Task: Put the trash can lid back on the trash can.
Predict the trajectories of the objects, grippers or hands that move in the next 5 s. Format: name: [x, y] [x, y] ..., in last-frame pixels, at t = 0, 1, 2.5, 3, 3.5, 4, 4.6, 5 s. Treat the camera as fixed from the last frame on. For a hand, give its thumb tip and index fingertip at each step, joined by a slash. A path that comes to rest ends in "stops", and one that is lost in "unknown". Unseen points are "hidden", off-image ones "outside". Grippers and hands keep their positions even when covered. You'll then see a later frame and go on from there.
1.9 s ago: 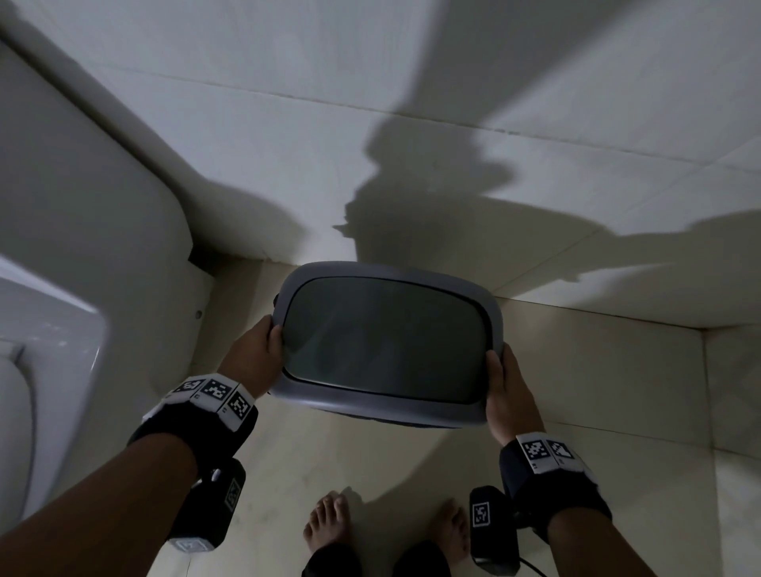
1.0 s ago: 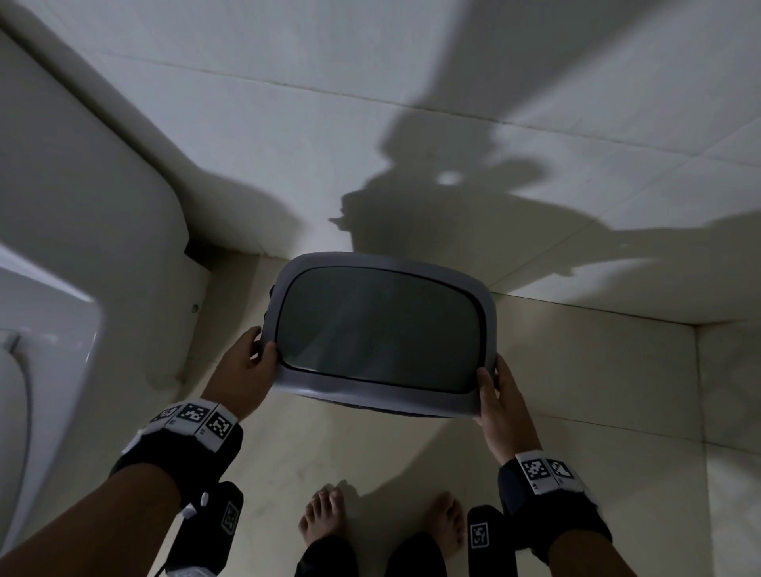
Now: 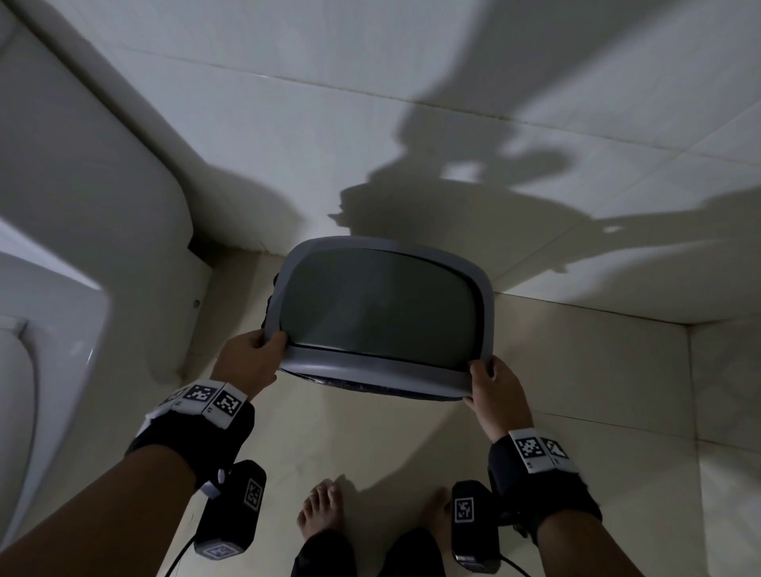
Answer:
gray trash can lid with dark swing flap: [379, 314] [382, 321] [380, 320] [381, 314] [381, 318] [383, 295] [387, 294] [383, 319]
trash can with black liner: [371, 390] hidden [390, 247] [393, 243] [396, 394] [378, 372] [376, 375] [372, 393]
left hand: [284, 335]/[283, 347] [280, 298]/[281, 308] [304, 248]/[306, 252] [317, 239]/[309, 245] [328, 243]/[315, 249] [285, 282]/[287, 305] [282, 289]/[291, 302] [280, 316]/[277, 308]
right hand: [468, 360]/[465, 371] [487, 312]/[480, 307] [472, 278]/[473, 276] [471, 273]/[471, 269] [464, 264]/[462, 280] [477, 306]/[482, 294] [482, 321]/[480, 313] [477, 357]/[481, 332]

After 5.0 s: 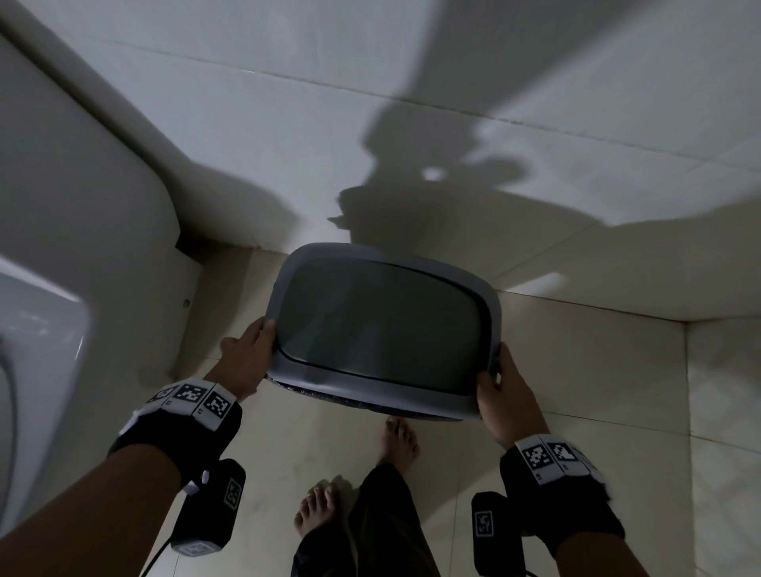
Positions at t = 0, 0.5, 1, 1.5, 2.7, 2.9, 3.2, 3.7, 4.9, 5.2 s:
gray trash can lid with dark swing flap: [383, 328] [381, 326] [381, 325] [381, 331] [382, 334] [383, 332] [387, 304] [396, 266] [388, 267] [387, 264]
trash can with black liner: [371, 407] [370, 411] [374, 411] hidden hidden hidden hidden [391, 335] [361, 335] [361, 335]
left hand: [275, 327]/[271, 316] [276, 333]/[284, 353] [277, 338]/[281, 350] [269, 329]/[275, 342] [281, 298]/[277, 310] [282, 290]/[293, 312] [286, 269]/[295, 304] [297, 230]/[307, 251] [289, 311]/[282, 274] [279, 286]/[280, 273]
right hand: [481, 369]/[484, 342] [469, 373]/[470, 374] [470, 371]/[478, 356] [480, 363]/[487, 350] [480, 328]/[495, 322] [479, 327]/[494, 320] [484, 300]/[497, 290] [489, 268]/[496, 263] [391, 243]/[422, 237] [360, 256]/[421, 234]

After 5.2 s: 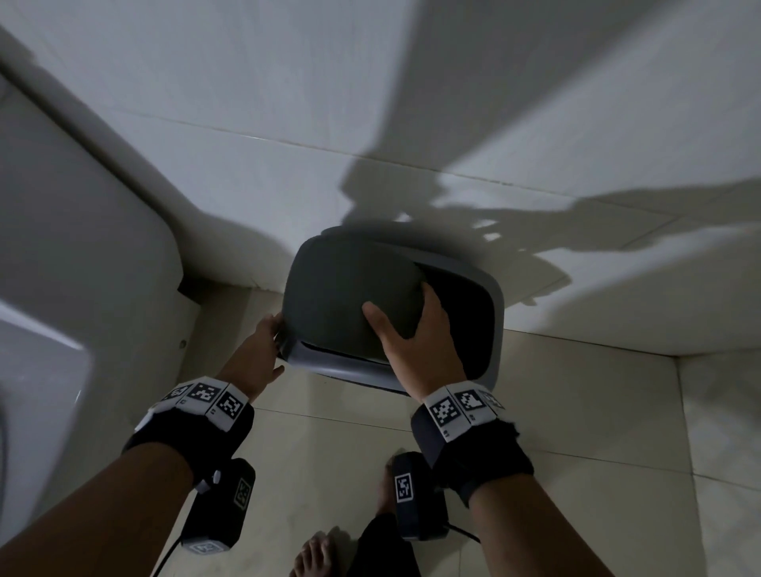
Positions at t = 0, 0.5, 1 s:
left hand: [284, 332]/[283, 317] [283, 308]/[288, 315] [279, 323]/[282, 316]
right hand: [366, 305]/[421, 280] [371, 339]/[403, 284] [397, 296]/[424, 293]

